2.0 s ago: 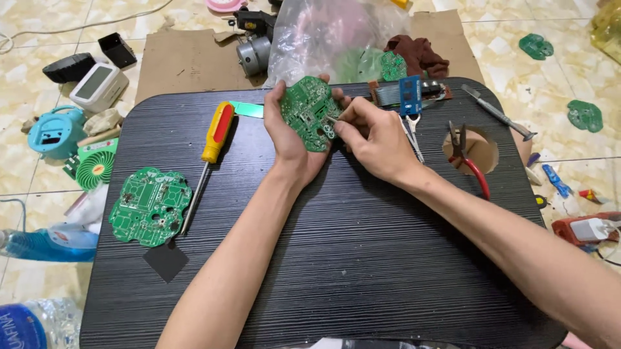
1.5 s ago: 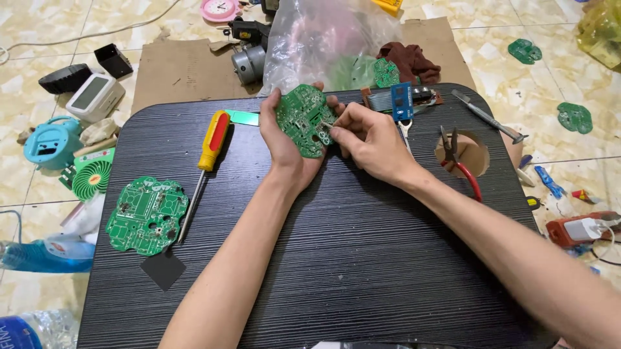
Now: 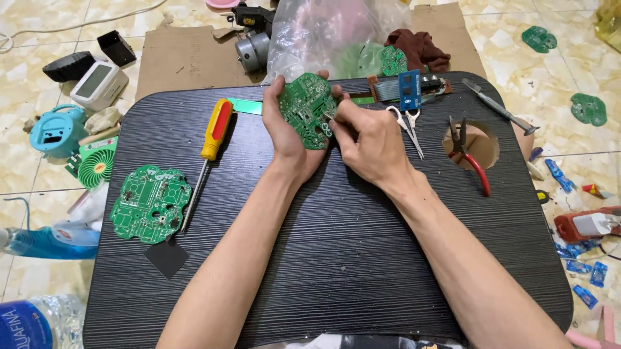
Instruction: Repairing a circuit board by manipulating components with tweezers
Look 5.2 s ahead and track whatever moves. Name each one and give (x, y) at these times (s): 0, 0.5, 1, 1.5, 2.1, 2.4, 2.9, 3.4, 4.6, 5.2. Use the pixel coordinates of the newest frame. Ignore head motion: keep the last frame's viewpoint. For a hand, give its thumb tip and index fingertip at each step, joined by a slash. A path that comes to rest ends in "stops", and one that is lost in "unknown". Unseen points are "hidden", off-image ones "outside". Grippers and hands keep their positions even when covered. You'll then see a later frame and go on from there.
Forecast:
green scalloped circuit board: (309, 110) (310, 109) (308, 110) (307, 108) (292, 103) (298, 103) (309, 102) stops
metal tweezers: (332, 117) (332, 116) (330, 117) (330, 118) (332, 99) (338, 111) (331, 115) (327, 113) (327, 126) (319, 120)
left hand: (278, 81)/(323, 72) (279, 80)/(325, 72) (278, 80)/(322, 73) (276, 80)/(320, 72) (256, 82)/(292, 68) (265, 80)/(303, 65) (287, 79)/(316, 61) (291, 81)/(315, 61) (294, 88)/(309, 69) (293, 87)/(308, 71)
right hand: (332, 122)/(340, 130) (335, 119)/(341, 126) (330, 120)/(336, 126) (331, 119)/(335, 122) (326, 99)/(335, 105) (330, 111)/(331, 107) (330, 116)/(332, 115) (330, 116)/(334, 118) (319, 113)/(335, 127) (320, 121)/(323, 127)

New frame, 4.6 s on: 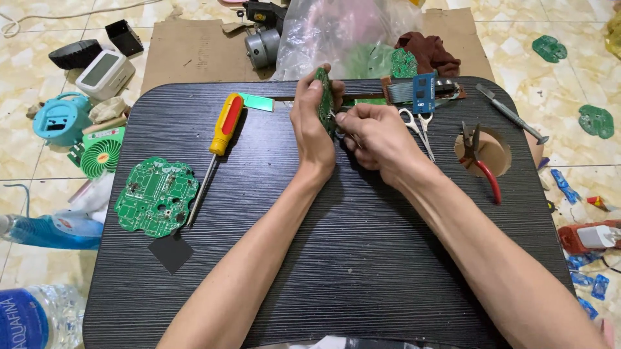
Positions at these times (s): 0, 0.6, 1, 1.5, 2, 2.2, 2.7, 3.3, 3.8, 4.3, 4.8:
left hand: (313, 87)/(328, 68) (312, 85)/(327, 70) (302, 85)/(325, 70) (293, 77)/(342, 71) (297, 75)/(344, 73) (298, 74)/(347, 78) (302, 75)/(350, 77) (300, 76)/(345, 73) stops
right hand: (335, 113)/(352, 128) (337, 122)/(339, 128) (337, 119)/(339, 124) (345, 121)/(351, 125) (345, 121)/(351, 123) (348, 120)/(356, 126) (350, 120)/(359, 130) (348, 119)/(355, 129) (347, 122)/(354, 130) stops

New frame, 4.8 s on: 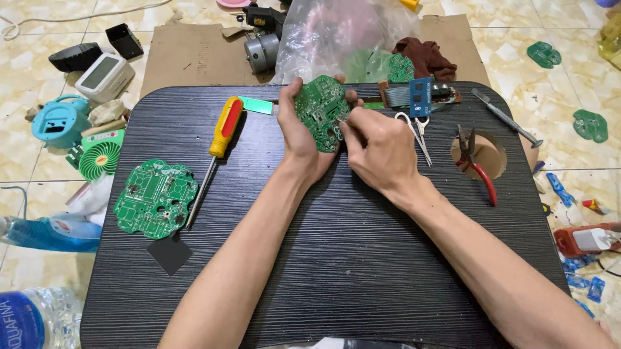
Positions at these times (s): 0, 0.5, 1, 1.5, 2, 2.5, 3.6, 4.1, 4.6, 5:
metal tweezers: (343, 122) (345, 120) (344, 118) (340, 120) (348, 118) (350, 122) (352, 118) (355, 115) (347, 119) (344, 121)
left hand: (295, 82)/(339, 76) (295, 82)/(338, 75) (290, 85)/(331, 75) (290, 90)/(326, 74) (286, 83)/(332, 72) (299, 71)/(347, 81) (307, 72)/(351, 80) (297, 74)/(347, 80) (306, 79)/(345, 78) (305, 84)/(343, 76)
right hand: (343, 124)/(349, 134) (346, 120)/(351, 131) (341, 119)/(349, 125) (336, 124)/(342, 128) (346, 121)/(347, 121) (344, 126)/(349, 124) (346, 123)/(362, 127) (354, 117)/(360, 119) (346, 120)/(359, 127) (348, 121)/(353, 131)

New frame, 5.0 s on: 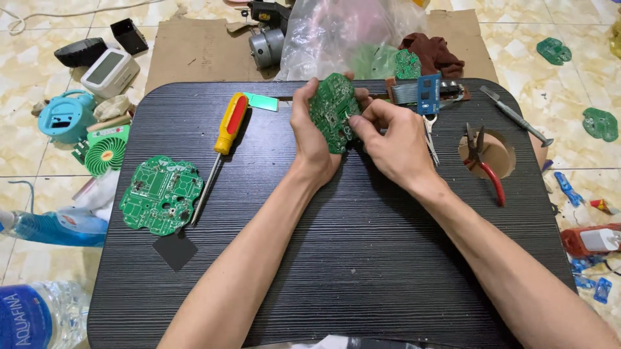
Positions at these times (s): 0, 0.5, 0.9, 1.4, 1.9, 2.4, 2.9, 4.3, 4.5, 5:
metal tweezers: (351, 119) (352, 120) (354, 118) (354, 119) (352, 121) (363, 109) (349, 115) (386, 113) (385, 101) (405, 102)
left hand: (312, 82)/(351, 74) (302, 82)/(347, 74) (303, 82)/(347, 75) (302, 82)/(345, 73) (304, 84)/(347, 75) (295, 84)/(338, 74) (294, 77)/(329, 70) (281, 74)/(337, 69) (295, 73)/(350, 73) (301, 78)/(348, 73)
right hand: (355, 119)/(360, 129) (349, 123)/(354, 137) (352, 121)/(359, 131) (349, 121)/(356, 134) (349, 123)/(356, 135) (363, 112)/(366, 121) (340, 115)/(351, 123) (378, 87)/(382, 96) (371, 101)/(387, 107) (377, 102)/(395, 101)

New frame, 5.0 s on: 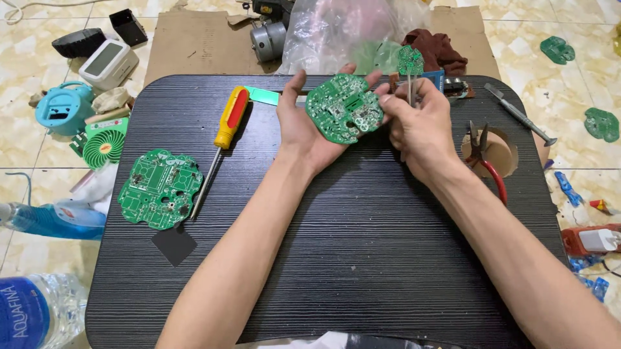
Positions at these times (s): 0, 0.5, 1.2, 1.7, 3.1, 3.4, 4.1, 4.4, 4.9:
green scalloped circuit board: (344, 108) (328, 99) (332, 100) (334, 99) (338, 103) (336, 101) (337, 101) (337, 102) (332, 101)
metal tweezers: (409, 97) (377, 108) (371, 121) (363, 114) (369, 117) (366, 118) (373, 128) (368, 127) (349, 125)
left hand: (304, 71)/(352, 66) (294, 68)/(340, 59) (305, 70)/(345, 55) (310, 72)/(350, 56) (314, 71)/(357, 64) (310, 68)/(353, 63) (312, 77)/(354, 65) (316, 79)/(356, 66) (311, 84)/(344, 64)
right hand: (381, 97)/(399, 96) (368, 111)/(368, 109) (360, 121)/(368, 121) (357, 119)/(368, 122) (356, 125)/(374, 126) (355, 125)/(367, 128) (357, 119)/(376, 127) (354, 121)/(375, 129) (348, 123)/(353, 128)

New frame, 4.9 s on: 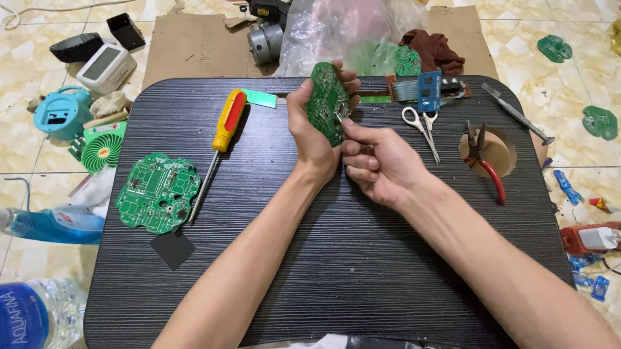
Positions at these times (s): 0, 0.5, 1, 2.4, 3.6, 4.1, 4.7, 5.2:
metal tweezers: (345, 127) (350, 135) (340, 123) (351, 118) (351, 116) (353, 116) (353, 117) (349, 122)
right hand: (344, 125)/(350, 129) (344, 123)/(348, 132) (342, 120)/(349, 127) (351, 122)/(362, 123) (349, 118)/(356, 123) (349, 118)/(358, 128) (350, 118)/(362, 133) (348, 123)/(360, 137)

